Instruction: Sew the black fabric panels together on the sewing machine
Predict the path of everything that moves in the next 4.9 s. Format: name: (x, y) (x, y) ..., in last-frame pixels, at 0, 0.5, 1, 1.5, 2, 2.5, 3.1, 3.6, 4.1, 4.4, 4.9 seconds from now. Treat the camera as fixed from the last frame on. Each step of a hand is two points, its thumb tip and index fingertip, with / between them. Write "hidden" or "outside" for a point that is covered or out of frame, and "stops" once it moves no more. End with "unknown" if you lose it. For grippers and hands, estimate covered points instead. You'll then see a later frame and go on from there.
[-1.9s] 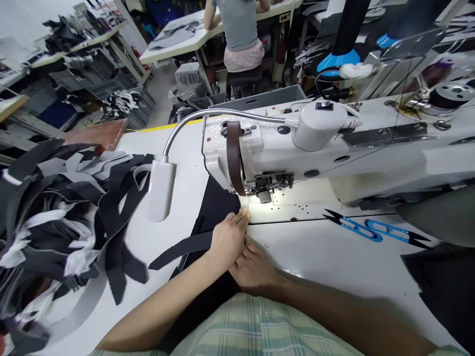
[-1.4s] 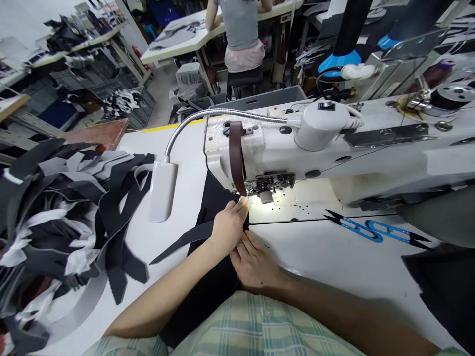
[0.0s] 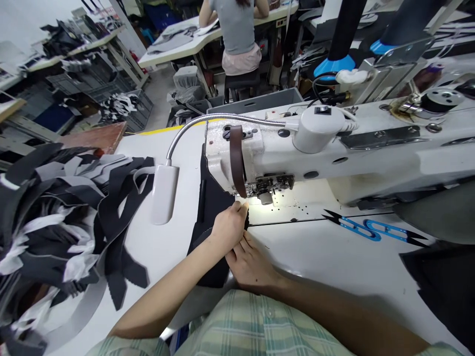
black fabric panel with grey backing: (214, 213) (212, 202) (211, 193) (205, 179) (200, 171) (201, 162) (196, 171) (179, 198) (167, 263) (185, 273) (189, 288)
narrow dark fabric strip: (208, 233) (230, 202) (227, 197) (222, 189) (216, 183) hidden hidden hidden hidden hidden hidden
wide curved dark fabric strip: hidden hidden hidden hidden hidden hidden outside outside outside (122, 239) (141, 233)
left hand: (240, 216)/(242, 215) (235, 219)/(242, 211) (233, 218)/(242, 211) (235, 207)/(241, 212) (233, 201)/(239, 206) (231, 202)/(239, 203) (27, 218)/(23, 211) (5, 214)/outside (113, 183)/(126, 169) (199, 206)/(207, 196) (212, 211)/(223, 203)
right hand: (230, 259)/(224, 244) (231, 259)/(224, 243) (227, 266)/(221, 249) (215, 271)/(217, 243) (213, 251)/(216, 227) (214, 246)/(217, 225) (217, 226)/(211, 208) (178, 242)/(182, 243) (198, 202)/(188, 202) (228, 234)/(214, 225) (226, 249)/(212, 225)

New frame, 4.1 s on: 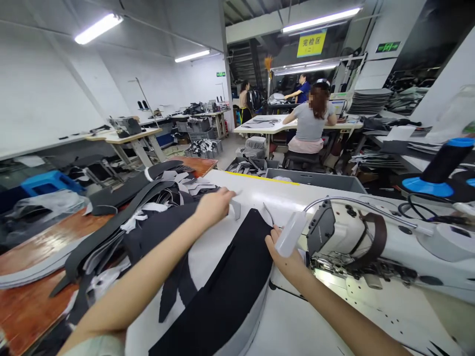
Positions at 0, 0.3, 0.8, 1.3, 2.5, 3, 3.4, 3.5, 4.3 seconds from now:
black fabric panel with grey backing: (226, 292) (235, 315) (246, 337) (260, 345) (265, 343) (268, 340) (270, 331) (273, 330) (271, 327)
wide curved dark fabric strip: (167, 225) (215, 246) (238, 248) (263, 254) (271, 249) (277, 243) (282, 239) (284, 237) (278, 269)
left hand: (226, 201)/(233, 195) (267, 247)/(275, 242) (281, 259)/(292, 256) (297, 273)/(308, 268) (300, 273)/(303, 271) (305, 277)/(303, 277) unknown
right hand: (271, 243)/(260, 239) (286, 295)/(272, 276) (285, 312)/(275, 275) (304, 316)/(290, 298) (313, 318)/(300, 296) (313, 310)/(302, 283) (316, 310)/(310, 313) (314, 317)/(309, 321) (312, 314)/(305, 297)

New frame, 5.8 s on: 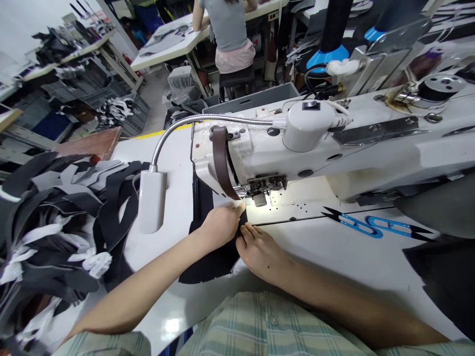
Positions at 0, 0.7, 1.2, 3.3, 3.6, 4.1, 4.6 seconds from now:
black fabric panel with grey backing: (209, 222) (204, 198) (200, 190) (184, 162) outside hidden hidden
wide curved dark fabric strip: (219, 247) (215, 205) (211, 201) hidden hidden hidden hidden
black fabric panel with grey backing: hidden hidden hidden (220, 251) (202, 253) (198, 253) (189, 261)
narrow dark fabric strip: hidden hidden hidden hidden (91, 267) (106, 266) (82, 269)
left hand: (235, 217)/(240, 212) (231, 213)/(238, 211) (235, 209)/(238, 214) (187, 149)/(183, 142) outside (127, 231)/(124, 228) (102, 222)/(106, 218)
right hand: (243, 241)/(242, 241) (243, 237)/(238, 228) (240, 236)/(235, 227) (234, 301)/(236, 306) (192, 279)/(193, 287) (203, 241)/(195, 228) (221, 245)/(206, 246)

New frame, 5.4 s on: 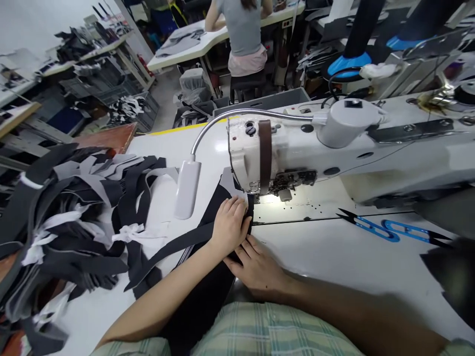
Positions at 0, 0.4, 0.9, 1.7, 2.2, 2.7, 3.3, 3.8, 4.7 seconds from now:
black fabric panel with grey backing: (212, 279) (214, 275) (216, 274) (217, 280) (216, 282) (219, 279) (221, 274) (225, 270) (229, 255)
narrow dark fabric strip: (182, 241) (195, 236) (198, 233) (198, 233) (196, 234) (198, 234) (208, 237) (213, 241) (215, 222)
left hand: (248, 216)/(248, 209) (253, 217)/(256, 208) (259, 218)/(260, 208) (258, 215)/(262, 207) (257, 218)/(260, 209) (258, 214)/(260, 203) (246, 208)/(247, 207) (255, 218)/(260, 217) (245, 214)/(250, 208)
right hand: (235, 270)/(219, 255) (236, 271)/(223, 253) (239, 267)/(227, 251) (244, 267)/(228, 251) (243, 268)/(229, 254) (244, 265)/(236, 247) (247, 260)/(240, 243) (253, 255)/(246, 239) (257, 248)/(249, 230)

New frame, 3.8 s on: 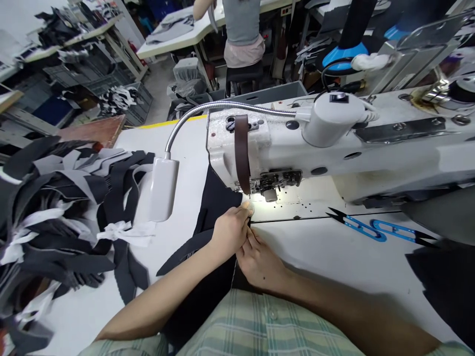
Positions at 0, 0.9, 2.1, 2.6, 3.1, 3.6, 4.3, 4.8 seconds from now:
black fabric panel with grey backing: (212, 269) (216, 254) (213, 200) (212, 189) (207, 174) (205, 161) (192, 161) (204, 169)
narrow dark fabric strip: (199, 240) (202, 221) (230, 202) (231, 194) (225, 187) (221, 173) (213, 152) (220, 159)
left hand: (244, 217)/(250, 216) (234, 212)/(240, 206) (234, 219)/(242, 212) (235, 218)/(243, 206) (236, 208)/(242, 211) (236, 198)/(241, 203) (227, 175)/(231, 169) unknown
right hand: (241, 254)/(235, 238) (245, 247)/(238, 229) (230, 253)/(225, 241) (242, 250)/(235, 231) (222, 262)/(224, 237) (219, 242)/(224, 220) (229, 235)/(222, 216) (234, 231)/(223, 215)

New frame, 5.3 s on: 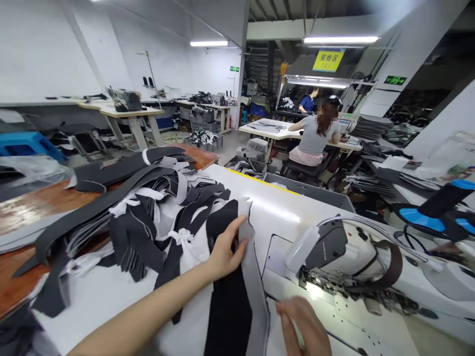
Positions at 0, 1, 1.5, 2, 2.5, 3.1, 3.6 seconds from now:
black fabric panel with grey backing: (232, 287) (222, 321) (232, 303) (235, 308) (238, 312) (235, 321) (233, 316)
narrow dark fabric strip: (257, 287) (254, 326) (258, 323) (261, 316) hidden hidden hidden
left hand: (242, 239)/(244, 216) (251, 285)/(254, 284) (247, 241)/(244, 245) (254, 250)/(252, 252) (240, 278)/(245, 274) (249, 293)/(243, 304) (250, 306)/(241, 318)
right hand: (281, 312)/(271, 304) (259, 245)/(253, 244) (256, 242)/(256, 258) (266, 247)/(258, 253) (253, 278)/(245, 287) (261, 281)/(256, 295) (261, 284)/(261, 283)

